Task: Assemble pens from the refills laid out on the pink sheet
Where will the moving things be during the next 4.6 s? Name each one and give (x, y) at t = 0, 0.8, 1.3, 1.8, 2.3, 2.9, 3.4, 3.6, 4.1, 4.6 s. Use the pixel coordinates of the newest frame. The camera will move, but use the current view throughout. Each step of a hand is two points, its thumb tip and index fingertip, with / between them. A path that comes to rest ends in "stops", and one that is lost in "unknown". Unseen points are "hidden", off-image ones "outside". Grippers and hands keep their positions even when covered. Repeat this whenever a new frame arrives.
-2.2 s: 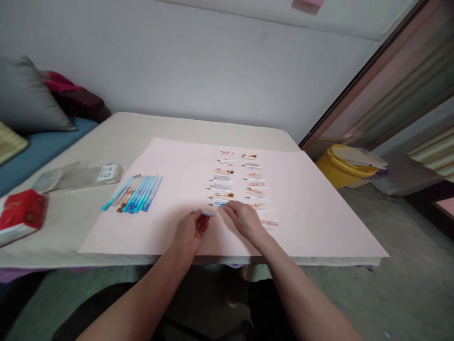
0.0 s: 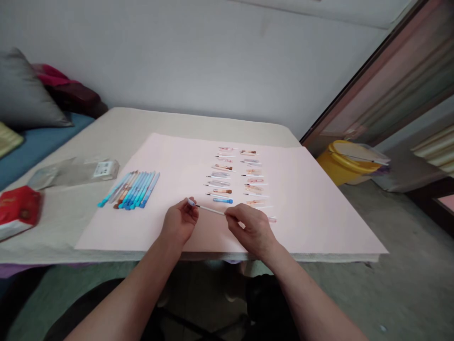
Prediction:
thin white pen refill: (213, 211) (211, 210) (208, 211) (205, 212) (205, 210) (202, 211) (204, 209) (205, 211) stops
left hand: (189, 200)/(191, 198) (195, 197)/(195, 197) (197, 198)/(197, 201) (199, 200)/(199, 205) (196, 198)/(196, 203) (198, 201)/(199, 205) (197, 199)/(198, 201) (198, 201)/(198, 202) (195, 199)/(194, 200) (198, 201)/(197, 200)
right hand: (232, 215)/(226, 220) (228, 216)/(223, 217) (224, 215)/(221, 217) (221, 216)/(219, 219) (223, 213)/(220, 217) (218, 214)/(217, 216) (219, 212)/(216, 213) (220, 213)/(216, 214) (223, 215)/(220, 218) (219, 216)/(217, 220)

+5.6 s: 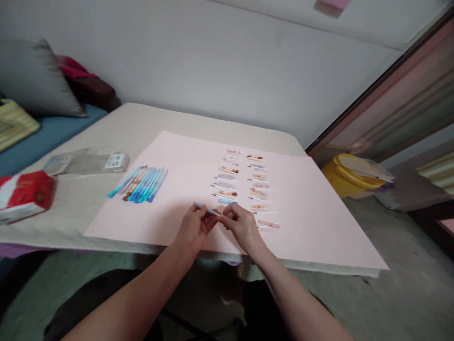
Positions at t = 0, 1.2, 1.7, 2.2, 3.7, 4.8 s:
light blue pen front barrel: (204, 208) (187, 200) (191, 200) (195, 200) (194, 198) (199, 194)
blue pen rear barrel: (227, 201) (223, 202) (218, 207) (216, 208) (211, 212) (213, 210)
thin white pen refill: (216, 214) (201, 201) (205, 204) hidden hidden hidden
left hand: (208, 205)/(206, 206) (191, 198)/(190, 197) (196, 199)/(194, 199) (200, 197)/(199, 198) (204, 195)/(200, 197) (206, 195)/(201, 190)
right hand: (222, 213)/(226, 216) (232, 207)/(230, 207) (227, 212)/(226, 211) (225, 213)/(225, 215) (216, 218)/(215, 218) (216, 218)/(214, 220)

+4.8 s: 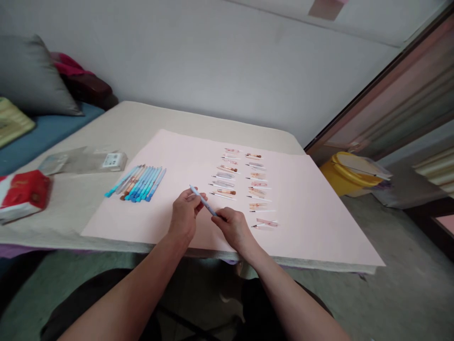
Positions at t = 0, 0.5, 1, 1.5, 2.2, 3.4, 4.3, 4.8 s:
light blue pen front barrel: (197, 193) (198, 194) (196, 194) (198, 192) (192, 190) (196, 187) (165, 176) (165, 176)
blue pen rear barrel: (211, 209) (211, 210) (210, 210) (209, 210) (208, 212) (196, 210) (159, 193) (159, 193)
left hand: (204, 194)/(199, 189) (204, 197)/(199, 189) (204, 195)/(198, 190) (208, 199)/(207, 200) (203, 194)/(201, 194) (200, 190)/(198, 195) (186, 190)/(187, 191) (209, 200)/(208, 199)
right hand: (214, 217)/(212, 219) (214, 218)/(213, 220) (214, 218)/(212, 222) (213, 214)/(211, 223) (214, 225)/(211, 222) (216, 223)/(217, 223) (229, 209)/(229, 213) (239, 198)/(235, 197)

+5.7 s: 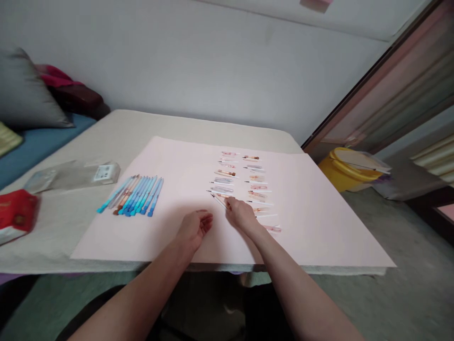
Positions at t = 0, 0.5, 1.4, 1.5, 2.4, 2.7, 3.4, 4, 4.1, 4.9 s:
thin white pen refill: (221, 202) (211, 212) (206, 214) (207, 213) (209, 212) (210, 211) (210, 213) (212, 212) (212, 215) (207, 208)
pale pink pen front barrel: (221, 197) (210, 209) (192, 199) (190, 197) (192, 197) (192, 196) (197, 202) (202, 206) (200, 208) (196, 203)
left hand: (210, 214)/(208, 210) (209, 214)/(210, 211) (195, 198)/(193, 198) (192, 196)/(190, 196) (195, 196)/(193, 197) (197, 196)/(195, 197) (203, 201)/(202, 203) (209, 207)/(208, 208) (208, 207)/(207, 208) (199, 201)/(200, 202)
right hand: (231, 208)/(228, 205) (222, 218)/(220, 215) (219, 225)/(215, 226) (220, 223)/(215, 224) (224, 222)/(218, 223) (223, 221)/(216, 220) (219, 218)/(216, 221) (216, 213)/(220, 216) (216, 214)/(219, 217) (231, 202)/(231, 197)

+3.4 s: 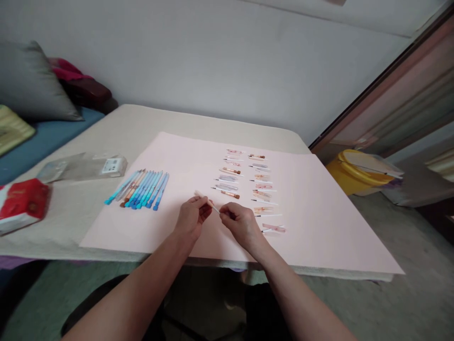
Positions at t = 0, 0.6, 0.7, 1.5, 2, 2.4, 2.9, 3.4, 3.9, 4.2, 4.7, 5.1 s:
thin white pen refill: (216, 209) (218, 209) (218, 211) (213, 205) (208, 201) (208, 199) hidden hidden hidden hidden hidden hidden
pale pink pen front barrel: (203, 198) (207, 202) (206, 204) (202, 199) (193, 198) (191, 195) (196, 197) (198, 198) (199, 197) (199, 197) (196, 196) (198, 194)
tan and brown pen rear barrel: (231, 194) (231, 194) (231, 194) (230, 195) (224, 194) (218, 203) (214, 207) (216, 208) (219, 209) (217, 208) stops
left hand: (209, 197)/(207, 199) (215, 203)/(213, 205) (214, 203)/(212, 205) (204, 197)/(206, 198) (196, 195)/(195, 195) (194, 193)/(194, 194) (203, 195)/(202, 197) (205, 197)/(205, 199) (207, 197)/(205, 199) (206, 197)/(205, 198) (205, 192)/(203, 197) (204, 192)/(202, 195)
right hand: (225, 215)/(222, 217) (222, 209)/(226, 213) (221, 210)/(225, 214) (236, 200)/(236, 195) (227, 197)/(227, 198) (223, 205)/(225, 208) (223, 211)/(223, 213) (224, 211)/(223, 215) (222, 209)/(221, 215) (221, 213)/(220, 213) (219, 211)/(218, 216) (219, 211)/(217, 215)

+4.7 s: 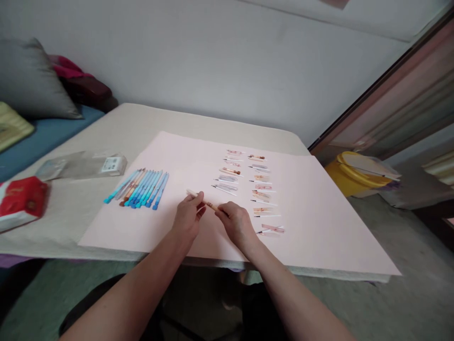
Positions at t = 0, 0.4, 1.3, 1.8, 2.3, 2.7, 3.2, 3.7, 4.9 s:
pale pink pen front barrel: (196, 196) (198, 194) (197, 194) (198, 196) (198, 195) (198, 196) (194, 193) (200, 193) (208, 194)
left hand: (205, 192)/(202, 196) (204, 192)/(201, 195) (203, 193)/(200, 191) (205, 193)/(199, 192) (206, 192)/(204, 196) (204, 192)/(201, 197) (198, 189)/(196, 192) (206, 192)/(207, 193) (213, 196)/(215, 194)
right hand: (218, 211)/(217, 216) (218, 211)/(216, 215) (219, 211)/(217, 216) (218, 213)/(216, 216) (218, 210)/(216, 215) (218, 211)/(216, 217) (217, 215)/(219, 206) (215, 209)/(215, 216) (217, 204)/(216, 216)

